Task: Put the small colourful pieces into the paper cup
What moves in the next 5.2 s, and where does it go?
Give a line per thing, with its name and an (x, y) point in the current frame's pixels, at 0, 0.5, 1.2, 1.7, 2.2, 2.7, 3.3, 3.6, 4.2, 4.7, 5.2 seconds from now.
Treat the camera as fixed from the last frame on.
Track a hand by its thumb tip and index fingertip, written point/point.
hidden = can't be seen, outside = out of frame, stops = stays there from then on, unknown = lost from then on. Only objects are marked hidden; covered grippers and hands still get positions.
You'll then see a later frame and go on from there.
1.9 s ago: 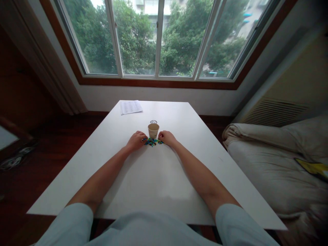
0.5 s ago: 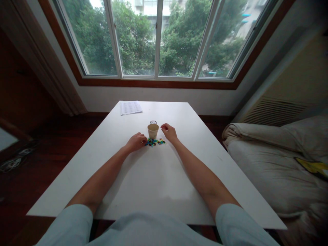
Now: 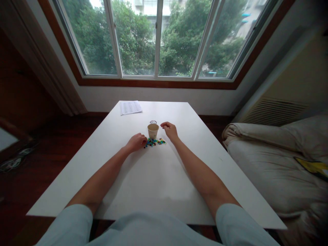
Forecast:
left hand: (145, 142)/(147, 144) (145, 144)/(148, 144) (147, 139)/(148, 140) (149, 135)/(149, 134) (148, 133)/(149, 133) (144, 138)/(147, 137) (145, 140)/(147, 141) (146, 140)/(147, 141) (148, 141)/(148, 142) (147, 142)/(149, 143) (149, 143)/(150, 143)
right hand: (165, 127)/(161, 126) (160, 125)/(157, 123) (158, 125)/(156, 125) (151, 133)/(150, 134) (150, 133)/(150, 135) (155, 126)/(155, 126) (159, 125)/(157, 125) stops

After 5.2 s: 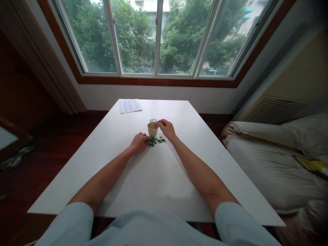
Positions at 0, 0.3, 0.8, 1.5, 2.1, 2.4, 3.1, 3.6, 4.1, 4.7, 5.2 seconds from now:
left hand: (149, 142)/(150, 142) (149, 139)/(150, 141) (148, 132)/(148, 131) (147, 131)/(146, 130) (147, 132)/(147, 131) (147, 131)/(147, 131) (150, 140)/(152, 139) (152, 144)/(154, 142) (151, 142)/(153, 142) stops
right hand: (159, 123)/(157, 124) (158, 123)/(157, 124) (152, 130)/(151, 130) (149, 131)/(147, 129) (151, 132)/(149, 129) (150, 132)/(149, 130) (160, 124)/(160, 124) (163, 139)/(162, 138) (163, 137)/(162, 136) (162, 138)/(160, 138) (163, 135)/(162, 133)

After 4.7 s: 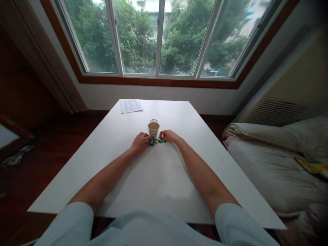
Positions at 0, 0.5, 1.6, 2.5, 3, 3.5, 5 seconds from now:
left hand: (150, 141)/(151, 142) (149, 141)/(152, 141) (149, 143)/(152, 143) (149, 142)/(150, 143) (149, 143)/(151, 142) (151, 143)/(153, 144) (152, 127)/(153, 123)
right hand: (162, 139)/(161, 139) (163, 135)/(162, 134) (161, 123)/(158, 123) (166, 123)/(163, 123) (161, 136)/(160, 136) stops

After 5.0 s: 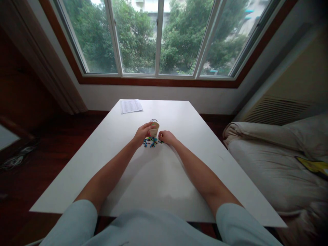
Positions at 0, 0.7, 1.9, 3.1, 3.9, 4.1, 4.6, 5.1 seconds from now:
left hand: (153, 127)/(153, 123) (147, 137)/(150, 138) (150, 142)/(154, 141) (147, 139)/(150, 140) (149, 140)/(153, 140) (149, 140)/(153, 141) (147, 139)/(151, 135) (148, 139)/(150, 141)
right hand: (160, 138)/(159, 138) (163, 141)/(160, 139) (164, 130)/(161, 130) (160, 124)/(158, 123) (159, 139)/(157, 138) (159, 138)/(158, 138) (160, 138)/(159, 138) (163, 133)/(162, 133)

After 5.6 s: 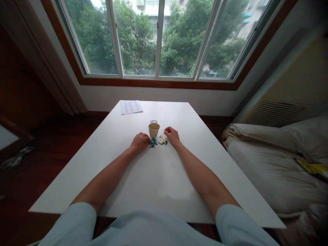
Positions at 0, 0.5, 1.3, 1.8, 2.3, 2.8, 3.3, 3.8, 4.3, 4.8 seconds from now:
right hand: (166, 132)/(165, 132) (167, 131)/(167, 130) (168, 131)/(166, 130) (168, 131)/(165, 130) (168, 131)/(165, 130) (168, 131)/(165, 130) (168, 131)/(165, 130) (163, 130)/(159, 125) (157, 133)/(155, 127) (161, 131)/(158, 127)

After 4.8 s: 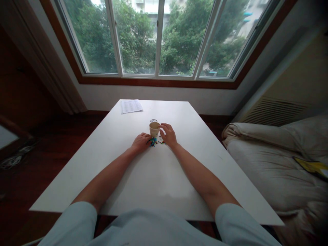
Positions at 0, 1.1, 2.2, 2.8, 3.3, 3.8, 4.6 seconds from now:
left hand: (151, 141)/(153, 140) (151, 139)/(153, 139) (151, 139)/(153, 139) (149, 139)/(153, 137) (148, 138)/(150, 138) (147, 138)/(150, 136) (145, 136)/(149, 133)
right hand: (161, 130)/(158, 126) (161, 130)/(160, 125) (163, 129)/(161, 126) (164, 129)/(162, 126) (164, 129)/(161, 126) (160, 132)/(159, 134) (161, 132)/(160, 135)

